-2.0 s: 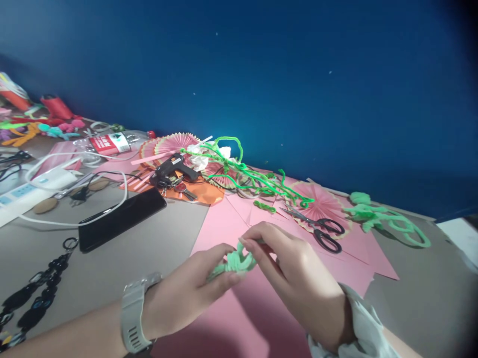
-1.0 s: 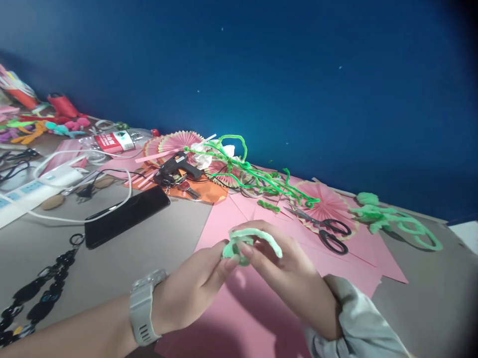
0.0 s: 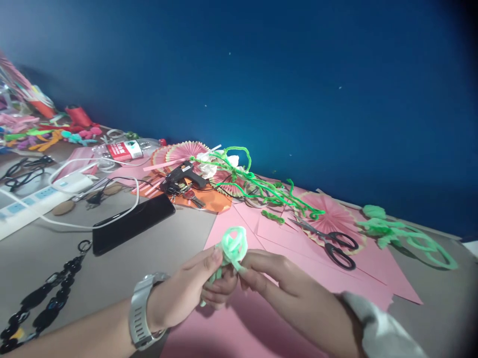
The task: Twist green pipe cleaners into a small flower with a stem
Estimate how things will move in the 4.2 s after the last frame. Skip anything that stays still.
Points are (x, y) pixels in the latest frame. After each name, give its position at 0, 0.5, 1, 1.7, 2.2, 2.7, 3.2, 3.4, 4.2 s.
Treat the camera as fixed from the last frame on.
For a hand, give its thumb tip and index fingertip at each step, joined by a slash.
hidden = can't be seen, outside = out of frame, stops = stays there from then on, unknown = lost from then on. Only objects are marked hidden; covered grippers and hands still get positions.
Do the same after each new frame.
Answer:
light green pipe cleaner flower: (232, 250) (240, 279) (234, 265) (236, 274) (237, 257) (229, 250) (221, 248) (218, 248) (237, 285)
left hand: (224, 247)/(224, 283) (229, 269)/(223, 304) (219, 246)/(209, 296) (229, 252)/(220, 299) (238, 263)/(234, 293) (218, 238)/(218, 261) (218, 236)/(224, 239) (214, 231)/(220, 241) (251, 294)/(249, 268)
right hand: (243, 268)/(240, 290) (254, 281)/(255, 284) (250, 278)/(243, 246) (257, 311)/(241, 283) (251, 273)/(237, 267) (247, 275)/(233, 270) (246, 273)/(234, 275) (245, 272)/(234, 275) (253, 261)/(248, 269)

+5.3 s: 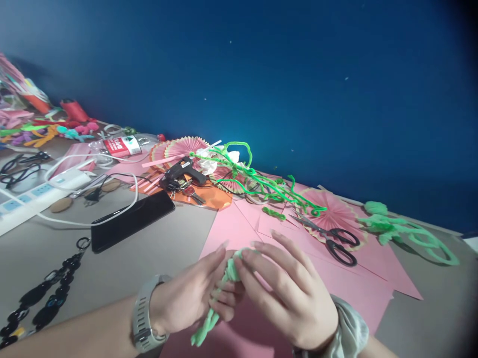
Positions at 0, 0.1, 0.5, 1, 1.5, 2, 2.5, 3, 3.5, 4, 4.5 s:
light green pipe cleaner flower: (230, 272) (232, 270) (234, 273) (235, 264) (235, 259) (235, 253) (236, 248) (234, 255) (233, 253) (218, 243) (217, 240)
left hand: (232, 248)/(235, 270) (230, 248)/(236, 273) (239, 253)/(245, 279) (234, 247)/(244, 273) (237, 255)/(247, 267) (238, 240)/(236, 266) (238, 239)/(235, 264) (244, 244)/(236, 266) (239, 240)/(234, 263) (221, 230)/(235, 238) (222, 228)/(224, 248)
right hand: (254, 284)/(236, 274) (253, 292)/(239, 293) (252, 285)/(239, 286) (241, 263)/(236, 247) (238, 267)/(233, 251) (242, 260)/(242, 245) (244, 259)/(236, 256) (246, 258)/(241, 265) (243, 257)/(238, 261) (260, 238)/(249, 237) (258, 239)/(249, 239)

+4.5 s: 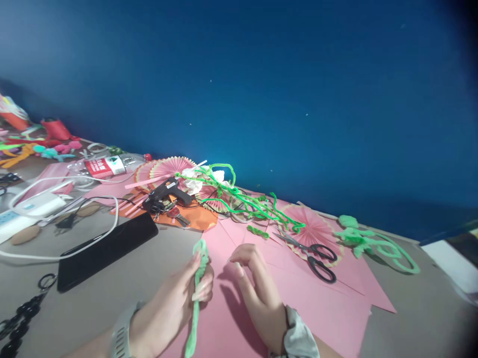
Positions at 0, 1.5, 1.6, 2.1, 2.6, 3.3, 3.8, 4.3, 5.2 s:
light green pipe cleaner flower: (199, 268) (193, 265) (194, 266) (191, 266) (214, 278) (216, 281) (218, 285) (218, 283) (220, 293)
left hand: (204, 255)/(206, 277) (194, 249)/(210, 249) (196, 250)/(210, 252) (195, 244)/(207, 252) (225, 276)/(225, 294) (225, 281)/(229, 303) (223, 290)/(225, 298) (225, 287)/(227, 303) (223, 281)/(233, 296)
right hand: (240, 265)/(231, 266) (205, 310)/(212, 323) (204, 313)/(212, 325) (196, 327)/(208, 326) (226, 274)/(225, 281) (227, 273)/(223, 267) (226, 266)/(226, 282) (226, 265)/(227, 279) (228, 271)/(220, 269)

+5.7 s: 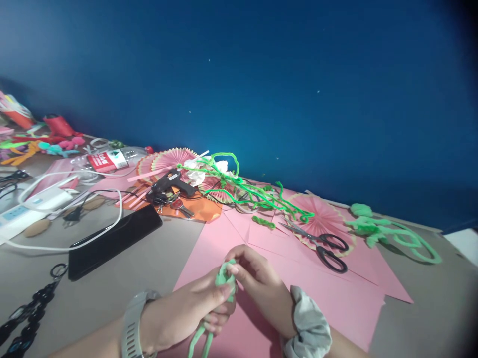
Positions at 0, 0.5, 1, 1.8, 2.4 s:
light green pipe cleaner flower: (226, 279) (220, 266) (223, 271) (224, 276) (217, 259)
left hand: (236, 278)/(243, 284) (225, 274)/(227, 263) (217, 275)/(222, 272) (205, 274)/(223, 266) (228, 267)/(226, 272)
right hand: (229, 261)/(226, 265) (231, 258)/(231, 270) (227, 265)/(229, 266) (223, 269)/(237, 279) (244, 227)/(240, 228)

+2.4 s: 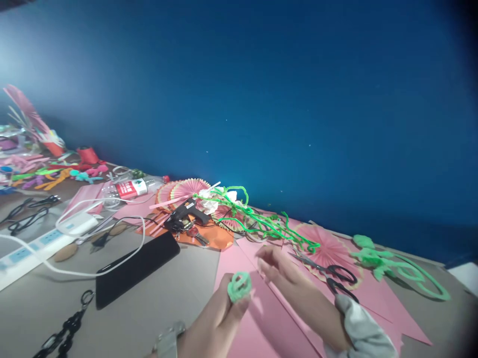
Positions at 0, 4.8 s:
light green pipe cleaner flower: (239, 287) (249, 293)
bright green pipe cleaner: (240, 188) (253, 306)
right hand: (262, 256)/(257, 257) (264, 307)/(260, 314)

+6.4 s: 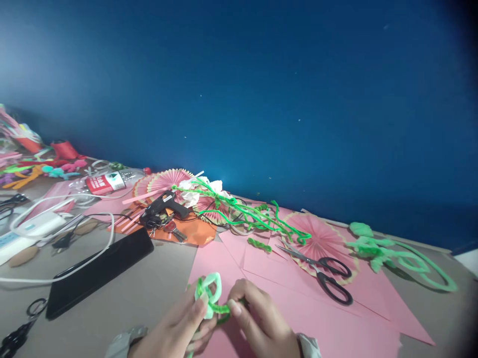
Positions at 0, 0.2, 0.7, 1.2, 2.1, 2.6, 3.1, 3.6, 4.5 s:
light green pipe cleaner flower: (210, 294) (213, 291) (213, 295) (210, 298) (223, 350) (214, 332) (202, 307) (203, 318) (203, 319)
bright green pipe cleaner: (220, 309) (222, 302) (219, 306) (215, 312) (224, 322) (239, 281) (238, 278) (233, 274) (224, 287)
left hand: (209, 294)/(220, 317) (209, 301)/(217, 298) (204, 289)/(214, 278) (203, 279)/(217, 300) (224, 332)/(227, 337) (220, 307)/(222, 334) (208, 280)/(208, 305) (207, 285)/(211, 315) (208, 288)/(209, 312)
right hand: (232, 300)/(231, 313) (233, 294)/(233, 315) (227, 299)/(227, 317) (223, 307)/(227, 324) (229, 305)/(233, 330) (232, 325)/(216, 303) (227, 326)/(205, 294) (229, 311)/(216, 285) (224, 319)/(206, 295)

